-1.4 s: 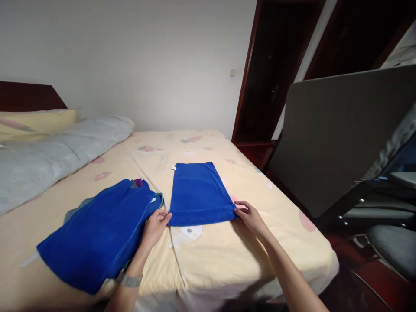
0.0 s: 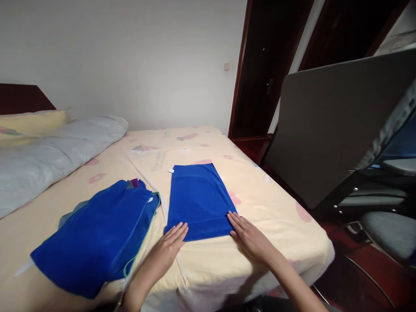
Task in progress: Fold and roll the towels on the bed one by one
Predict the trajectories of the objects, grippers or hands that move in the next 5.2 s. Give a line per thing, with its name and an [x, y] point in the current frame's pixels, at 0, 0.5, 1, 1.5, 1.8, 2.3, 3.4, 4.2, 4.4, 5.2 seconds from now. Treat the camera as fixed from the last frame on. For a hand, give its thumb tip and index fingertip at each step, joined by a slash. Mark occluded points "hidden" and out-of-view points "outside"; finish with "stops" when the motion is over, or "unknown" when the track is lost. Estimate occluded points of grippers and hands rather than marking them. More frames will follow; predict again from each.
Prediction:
blue towel: [198, 201] [199, 202] [198, 193] [197, 193] [198, 193] [201, 209] [199, 208] [199, 196] stops
left hand: [182, 244]/[192, 230] [166, 239]/[175, 234] [170, 213]/[169, 215] [172, 211]/[169, 213] [171, 211]/[165, 212] unknown
right hand: [230, 232]/[224, 216] [243, 230]/[228, 219] [235, 202]/[233, 201] [232, 201]/[231, 199] [234, 201]/[234, 198] [242, 222]/[239, 219] [233, 237]/[224, 219] [234, 202]/[232, 203] [233, 202]/[232, 207] [231, 202]/[234, 203]

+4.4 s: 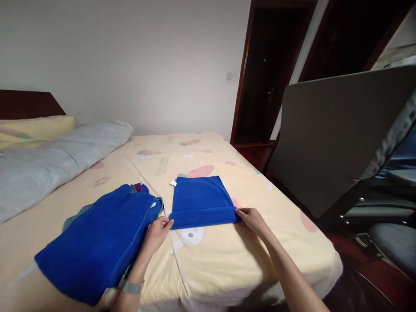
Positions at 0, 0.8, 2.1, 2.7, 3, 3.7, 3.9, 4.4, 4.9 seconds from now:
blue towel: [202, 202] [202, 203] [204, 215] [203, 216] [205, 217] [203, 205] [203, 205] [206, 209] [208, 222]
left hand: [174, 220]/[171, 224] [175, 218]/[170, 226] [189, 247]/[195, 232] [181, 253]/[190, 236] [167, 252]/[182, 237] [174, 216]/[172, 217] [174, 215]/[172, 215] [173, 220]/[171, 219] [172, 238]/[175, 237]
right hand: [236, 209]/[235, 214] [234, 209]/[238, 210] [219, 237]/[213, 220] [231, 245]/[222, 226] [244, 244]/[229, 228] [236, 208]/[235, 207] [235, 207]/[234, 207] [241, 209]/[239, 204] [249, 227]/[244, 223]

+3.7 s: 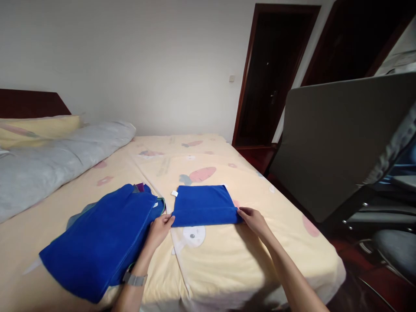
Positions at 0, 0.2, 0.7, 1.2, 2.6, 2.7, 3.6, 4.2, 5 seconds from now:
blue towel: [205, 206] [205, 206] [208, 210] [210, 224] [207, 213] [209, 212] [210, 212] [214, 231] [209, 214]
left hand: [176, 217]/[174, 218] [176, 216]/[173, 215] [175, 221]/[173, 220] [174, 239]/[176, 238] [176, 221]/[179, 215] [173, 212]/[174, 211] [181, 215]/[174, 220] [176, 251]/[183, 239] [182, 218]/[180, 218]
right hand: [238, 210]/[237, 210] [237, 209]/[235, 209] [243, 211]/[241, 206] [251, 230]/[246, 226] [245, 217]/[237, 209] [245, 207]/[239, 204] [241, 209]/[240, 203] [255, 245]/[241, 228] [238, 211]/[237, 205]

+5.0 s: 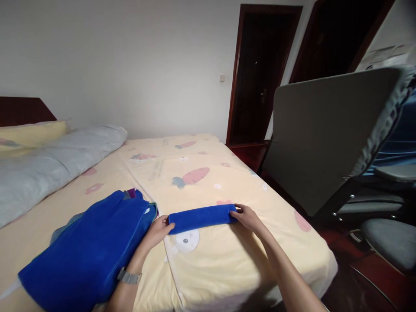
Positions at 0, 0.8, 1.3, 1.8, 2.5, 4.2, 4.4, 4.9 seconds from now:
blue towel: [202, 218] [211, 238] [255, 184] [257, 188] [261, 194] stops
blue towel: [87, 248] [87, 248] [87, 248] [87, 248] [80, 250] outside [188, 239] [190, 166]
left hand: [174, 223]/[172, 223] [165, 257]/[175, 256] [169, 217]/[167, 206] [110, 239]/[111, 235] [114, 253]/[115, 255] unknown
right hand: [231, 212]/[230, 205] [251, 222]/[247, 220] [274, 196]/[275, 195] unknown

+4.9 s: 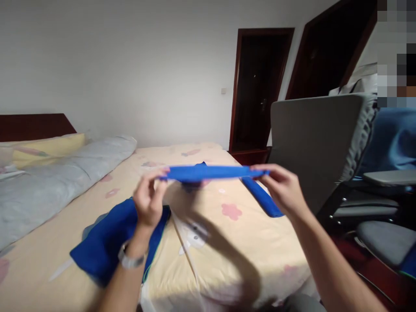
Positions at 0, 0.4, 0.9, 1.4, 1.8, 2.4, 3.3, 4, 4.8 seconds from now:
blue towel: [208, 172] [206, 225] [205, 220] [204, 218] [204, 220] [205, 219] [203, 210] stops
left hand: [163, 178]/[165, 174] [177, 272]/[179, 278] [183, 247]/[180, 254] [181, 254]/[177, 262] [179, 253]/[178, 258] [179, 260]/[186, 264] [176, 236]/[176, 239] [177, 234]/[177, 228] [177, 241]/[176, 236]
right hand: [255, 175]/[252, 170] [247, 259]/[243, 260] [237, 238]/[249, 248] [239, 245]/[252, 254] [240, 247]/[246, 248] [242, 240]/[241, 240] [235, 223]/[235, 225] [234, 224]/[236, 222] [240, 227]/[239, 225]

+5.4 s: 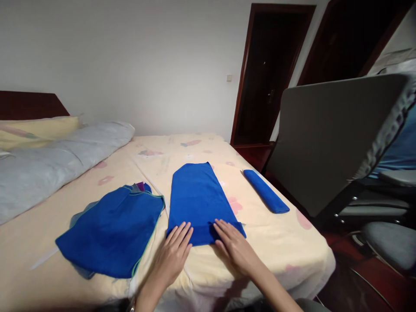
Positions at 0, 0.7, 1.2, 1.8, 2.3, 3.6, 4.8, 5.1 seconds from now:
left hand: [187, 245]/[194, 228] [167, 248]/[180, 234] [170, 222]/[171, 222] [165, 244]/[176, 234] [170, 222]/[170, 226] unknown
right hand: [220, 238]/[214, 224] [238, 239]/[225, 220] [236, 209]/[233, 213] [244, 234]/[233, 226] [236, 209]/[232, 213] [233, 213]/[239, 222] [244, 243]/[229, 228] [243, 235]/[230, 223]

